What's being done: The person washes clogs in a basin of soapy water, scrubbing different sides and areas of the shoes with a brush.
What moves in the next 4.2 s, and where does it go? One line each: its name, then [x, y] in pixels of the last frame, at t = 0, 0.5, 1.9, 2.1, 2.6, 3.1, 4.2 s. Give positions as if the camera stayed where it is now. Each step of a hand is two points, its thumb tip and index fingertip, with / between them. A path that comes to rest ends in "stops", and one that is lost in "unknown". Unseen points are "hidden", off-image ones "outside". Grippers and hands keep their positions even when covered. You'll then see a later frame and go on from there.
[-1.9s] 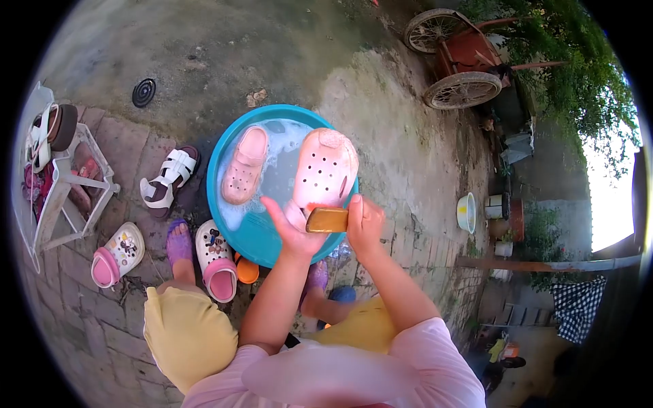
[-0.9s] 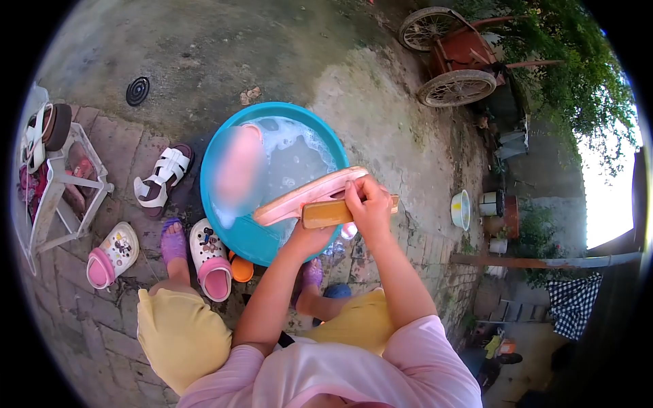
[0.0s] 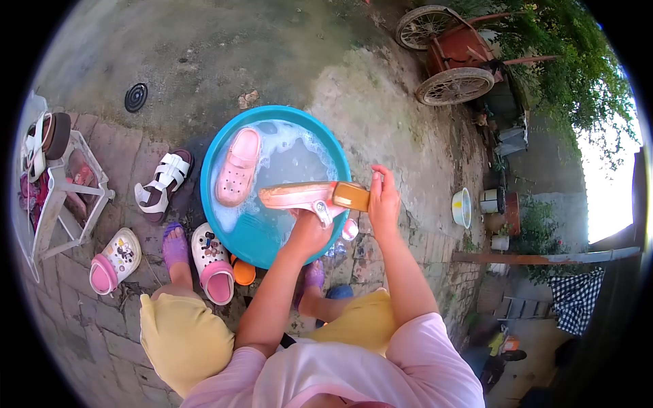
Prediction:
large light pink clog: [304, 197] [314, 194] [317, 208] [323, 201] [327, 216] [354, 218] [351, 193]
wooden scrub brush with orange bristles: [362, 199] [374, 202] [374, 203] [377, 204] [392, 220] [435, 241] [415, 214]
left hand: [333, 221]/[339, 204] [327, 213]/[329, 197] [312, 197]/[346, 182] [328, 195]/[343, 188] [361, 236]/[360, 212] [377, 250]/[374, 240] [367, 237]/[366, 220]
right hand: [376, 178]/[376, 172] [377, 181]/[360, 186] [381, 180]/[367, 177] [391, 180]/[374, 179] [399, 207]/[396, 213] [448, 224]/[432, 229] [423, 189]/[426, 187]

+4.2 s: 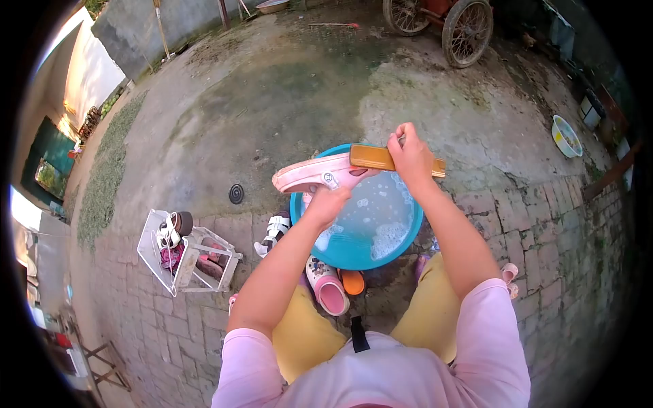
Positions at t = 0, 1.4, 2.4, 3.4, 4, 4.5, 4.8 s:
large light pink clog: [322, 173] [319, 165] [318, 165] [305, 164] [322, 166] [320, 174] [315, 172]
wooden scrub brush with orange bristles: [395, 161] [403, 158] [426, 155] [350, 154] [370, 153] [368, 151] [364, 152]
left hand: [357, 197]/[355, 186] [348, 187]/[346, 188] [319, 173]/[327, 160] [294, 147]/[320, 136] [337, 160]/[341, 155] [339, 175]/[335, 172] [334, 177]/[334, 175]
right hand: [382, 139]/[387, 136] [394, 141]/[392, 142] [430, 137]/[429, 145] [342, 173]/[338, 145] [354, 148]/[355, 126] [353, 155]/[352, 136] [350, 158]/[349, 140]

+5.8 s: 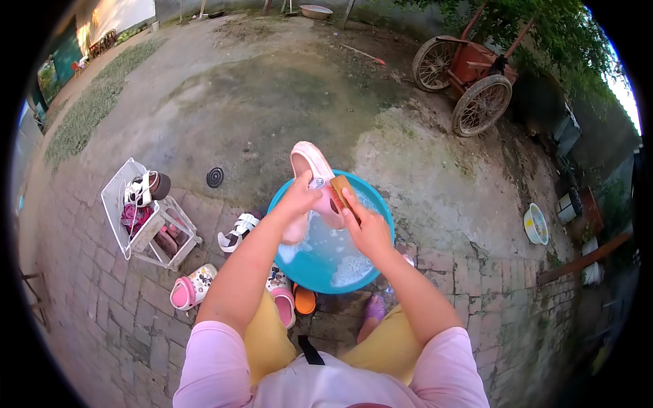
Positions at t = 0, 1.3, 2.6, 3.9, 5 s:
large light pink clog: [319, 185] [336, 226] [352, 202] [325, 188] [325, 199]
wooden scrub brush with orange bristles: [353, 209] [360, 202] [379, 205] [364, 192] [368, 198]
left hand: [317, 191]/[317, 178] [351, 216]/[344, 204] [353, 202]/[347, 189] [342, 201]/[336, 190] [334, 218]/[342, 200]
right hand: [344, 214]/[345, 190] [354, 205]/[355, 184] [377, 187]/[382, 173] [350, 194]/[357, 168] [355, 198]/[360, 176]

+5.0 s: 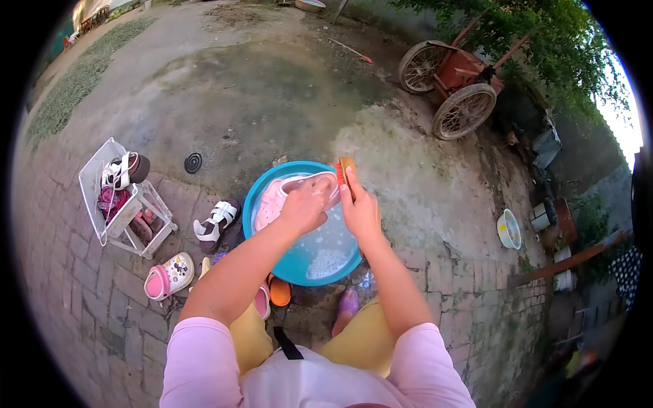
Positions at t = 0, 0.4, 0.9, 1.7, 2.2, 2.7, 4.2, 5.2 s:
large light pink clog: [309, 190] [330, 192] [338, 195] [283, 147] [273, 147] [295, 155] [299, 129] [327, 137]
wooden scrub brush with orange bristles: [353, 192] [374, 198] [374, 207] [333, 192] [312, 193] [334, 175] [339, 196] [357, 200]
left hand: [317, 210]/[326, 192] [325, 214]/[338, 199] [330, 213]/[340, 206] [286, 148]/[299, 147] [284, 151]/[299, 153] [295, 156]/[309, 156] [296, 147]/[291, 143] [322, 154]/[313, 149]
right hand: [340, 190]/[346, 169] [375, 177]/[377, 169] [363, 193]/[375, 175] [319, 192]/[347, 159] [302, 197]/[305, 170] [319, 180]/[329, 152] [332, 178]/[343, 154] [356, 184]/[364, 163]

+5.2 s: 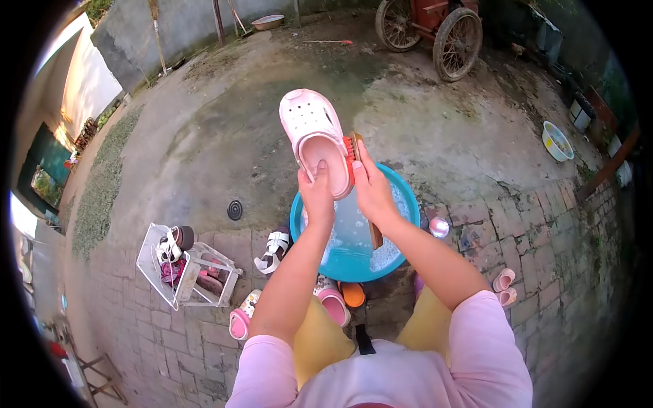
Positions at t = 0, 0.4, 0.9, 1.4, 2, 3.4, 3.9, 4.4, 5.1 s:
large light pink clog: [315, 142] [302, 139] [315, 143] [332, 151] [362, 173] [293, 175] [289, 177] [323, 173] [317, 180]
wooden scrub brush with orange bristles: [364, 188] [356, 217] [362, 205] [373, 181] [393, 182] [350, 186] [350, 201] [373, 176] [352, 168]
left hand: [316, 160]/[310, 158] [311, 160]/[307, 157] [315, 164]/[307, 158] [324, 166]/[318, 157] [363, 186]/[341, 168] [316, 175]/[322, 172] [318, 181]/[324, 192] [324, 185]/[328, 182] [322, 172]/[321, 166]
right hand: [354, 174]/[357, 149] [351, 185]/[353, 162] [351, 182]/[355, 158] [368, 157]/[373, 139] [382, 157]/[385, 149] [339, 182]/[338, 158] [339, 178]/[339, 160] [361, 155]/[364, 143] [338, 179]/[336, 152]

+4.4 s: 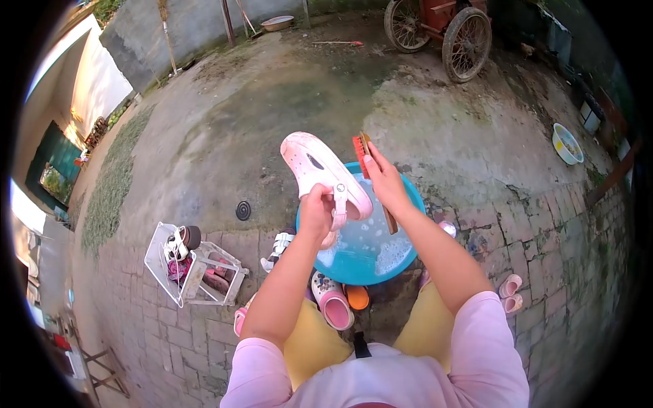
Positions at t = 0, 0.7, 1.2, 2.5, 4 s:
large light pink clog: [325, 176] [319, 184] [300, 180] [308, 180] [344, 181]
wooden scrub brush with orange bristles: [375, 181] [352, 172] [340, 203] [356, 201] [385, 177]
left hand: [326, 189]/[330, 186] [324, 176]/[324, 170] [308, 172]/[316, 171] [314, 172]/[321, 167] [359, 211]/[356, 181]
right hand: [363, 159]/[367, 147] [339, 183]/[337, 156] [336, 200]/[331, 175] [340, 200]/[340, 172] [362, 172]/[388, 135]

